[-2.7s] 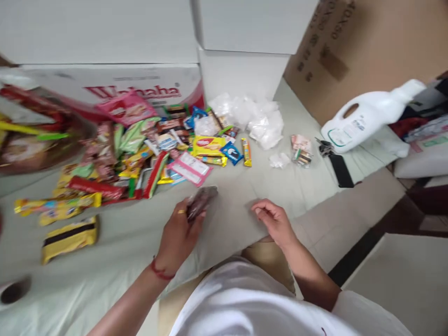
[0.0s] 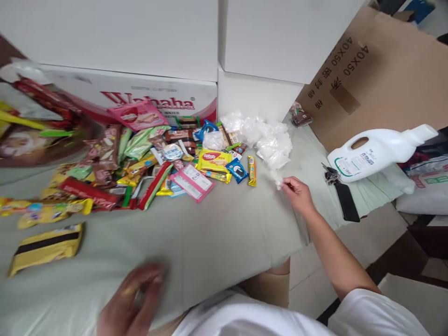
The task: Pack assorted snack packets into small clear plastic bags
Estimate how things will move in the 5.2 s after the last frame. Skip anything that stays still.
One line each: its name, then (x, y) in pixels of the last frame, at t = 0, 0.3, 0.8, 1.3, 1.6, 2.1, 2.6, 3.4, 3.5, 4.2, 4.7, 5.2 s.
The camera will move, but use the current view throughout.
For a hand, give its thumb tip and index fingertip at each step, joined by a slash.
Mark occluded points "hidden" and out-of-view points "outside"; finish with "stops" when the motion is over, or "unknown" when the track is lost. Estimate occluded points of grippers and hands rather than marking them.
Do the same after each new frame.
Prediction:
clear plastic wrap sheet: (277, 179) (211, 204) (227, 185) (220, 190) (215, 194) (213, 195) (230, 201) (226, 193) (225, 193) (236, 216) (242, 217) (229, 225)
translucent pink plastic bowl: (43, 135) (43, 135) (43, 135) (29, 137) (4, 139) (158, 102) (128, 102) (312, 149) (313, 147) stops
left hand: (157, 281)/(160, 272) (215, 213)/(208, 206) (124, 192)/(131, 194) (76, 161)/(66, 167) (57, 188)/(39, 196) (80, 109)/(105, 112) (83, 164)/(126, 137) (232, 210)/(221, 195) (227, 206)/(224, 202) (232, 236)/(227, 221) (216, 224)/(206, 226) (194, 228)/(184, 231)
right hand: (280, 184)/(279, 185) (213, 208)/(217, 206) (233, 191)/(237, 187) (231, 192)/(231, 191) (226, 196)/(225, 197) (224, 198)/(221, 199) (235, 210)/(235, 182) (313, 161)/(314, 165) (308, 158)/(308, 155) (242, 211)/(245, 215) (260, 215)/(259, 217) (254, 220)/(252, 220)

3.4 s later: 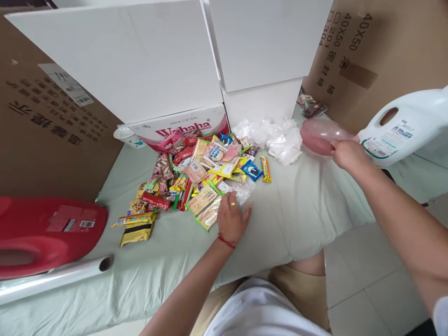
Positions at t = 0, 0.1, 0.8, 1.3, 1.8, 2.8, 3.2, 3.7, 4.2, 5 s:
clear plastic wrap sheet: (242, 191) (242, 192) (250, 208) (257, 210) (245, 216) (272, 224) (273, 227) (281, 227) (240, 223) (260, 230)
left hand: (248, 204)/(238, 192) (244, 202)/(242, 199) (244, 222)/(239, 210) (231, 213)/(226, 217) (214, 216)/(210, 221) (240, 259)/(246, 257) (234, 249)/(235, 248) (257, 233)/(251, 228) (196, 225)/(196, 233) (237, 229)/(240, 223)
right hand: (326, 148)/(329, 152) (319, 147)/(320, 144) (255, 204)/(260, 208) (272, 207)/(273, 209) (265, 210)/(265, 211) (253, 229)/(250, 229) (252, 230)/(252, 223) (246, 236)/(247, 235) (267, 231)/(269, 231) (302, 252)/(304, 253)

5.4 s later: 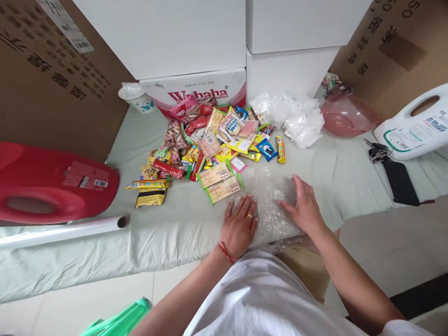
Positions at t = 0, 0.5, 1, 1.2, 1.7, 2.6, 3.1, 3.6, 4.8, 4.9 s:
clear plastic wrap sheet: (272, 207) (270, 210) (266, 217) (260, 218) (251, 212) (236, 213) (231, 214) (233, 214) (236, 209) (236, 209)
pair of green-edged cracker packets: (220, 183) (220, 183) (214, 186) (209, 176) (226, 142) (262, 201) (228, 201) (228, 199) (239, 201) (239, 201)
left hand: (255, 218)/(259, 202) (245, 224)/(244, 206) (245, 231)/(243, 212) (244, 231)/(242, 211) (222, 212)/(225, 197) (199, 174)/(203, 178) (192, 182)/(185, 177) (203, 212)/(209, 199) (197, 255)/(205, 252) (196, 253)/(203, 252)
right hand: (281, 198)/(293, 177) (269, 170)/(263, 168) (215, 204)/(217, 188) (212, 186)/(210, 170) (225, 162)/(225, 137) (267, 210)/(261, 195) (234, 213)/(226, 189) (235, 208)/(228, 192) (280, 235)/(269, 233) (282, 233)/(271, 231)

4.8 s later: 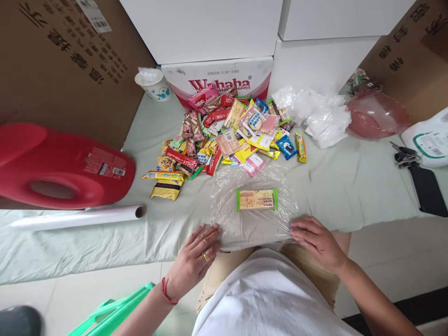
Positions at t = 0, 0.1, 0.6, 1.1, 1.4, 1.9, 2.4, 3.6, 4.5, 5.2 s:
clear plastic wrap sheet: (253, 207) (254, 208) (254, 195) (253, 190) (253, 191) (252, 199) (251, 199) (265, 198) (255, 198) (252, 195)
left hand: (214, 252)/(223, 249) (214, 250)/(221, 249) (208, 184)/(207, 184) (261, 209)/(269, 200) (256, 206)/(263, 198) (234, 205)/(243, 201) unknown
right hand: (299, 237)/(289, 235) (302, 235)/(292, 233) (291, 186)/(288, 184) (259, 169)/(261, 157) (262, 173)/(260, 174) (269, 213)/(252, 210) (271, 216)/(264, 218) (283, 200)/(281, 191) (271, 195)/(272, 200) (261, 213)/(250, 199)

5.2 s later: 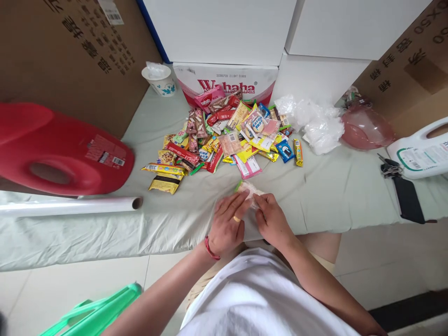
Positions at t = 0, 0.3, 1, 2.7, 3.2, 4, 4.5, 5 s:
clear plastic wrap sheet: (249, 194) (254, 197) (264, 189) (367, 156) stops
pair of green-edged cracker packets: (249, 194) (254, 197) (264, 189) (367, 156) stops
clear plastic wrap sheet: hidden hidden hidden (326, 139) (351, 155) (282, 198) (267, 194) (273, 203)
left hand: (239, 219)/(255, 202) (254, 221)/(262, 200) (275, 188)/(275, 177) unknown
right hand: (259, 210)/(249, 196) (270, 211)/(265, 191) (301, 200)/(292, 191) (331, 151)/(330, 147) (351, 151)/(356, 155) (286, 193)/(283, 193) (281, 192)/(279, 190) (310, 188)/(298, 192)

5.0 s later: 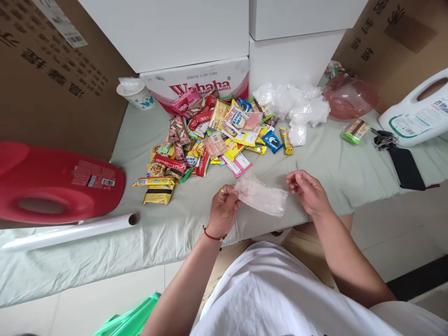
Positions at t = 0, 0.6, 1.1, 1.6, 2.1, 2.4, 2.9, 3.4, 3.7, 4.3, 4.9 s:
clear plastic wrap sheet: (262, 196) (263, 202) (260, 197) (267, 208) (257, 202) (250, 202) (255, 193) (251, 198) (252, 217) (247, 206) (259, 204)
left hand: (240, 191)/(234, 198) (261, 194)/(258, 199) (237, 186)/(236, 194) (269, 195)/(267, 204) (219, 190)/(215, 197) (223, 188)/(218, 195) (223, 198)/(228, 206) (239, 203)/(233, 206) (218, 209)/(209, 211) (209, 171)/(205, 163) (238, 210)/(234, 193)
right hand: (297, 175)/(287, 181) (263, 191)/(261, 194) (285, 186)/(286, 189) (277, 190)/(274, 195) (293, 183)/(293, 189) (276, 192)/(275, 185) (251, 195)/(252, 199) (264, 198)/(264, 201) (286, 194)/(290, 198) (264, 179)/(271, 180) (277, 176)/(272, 170)

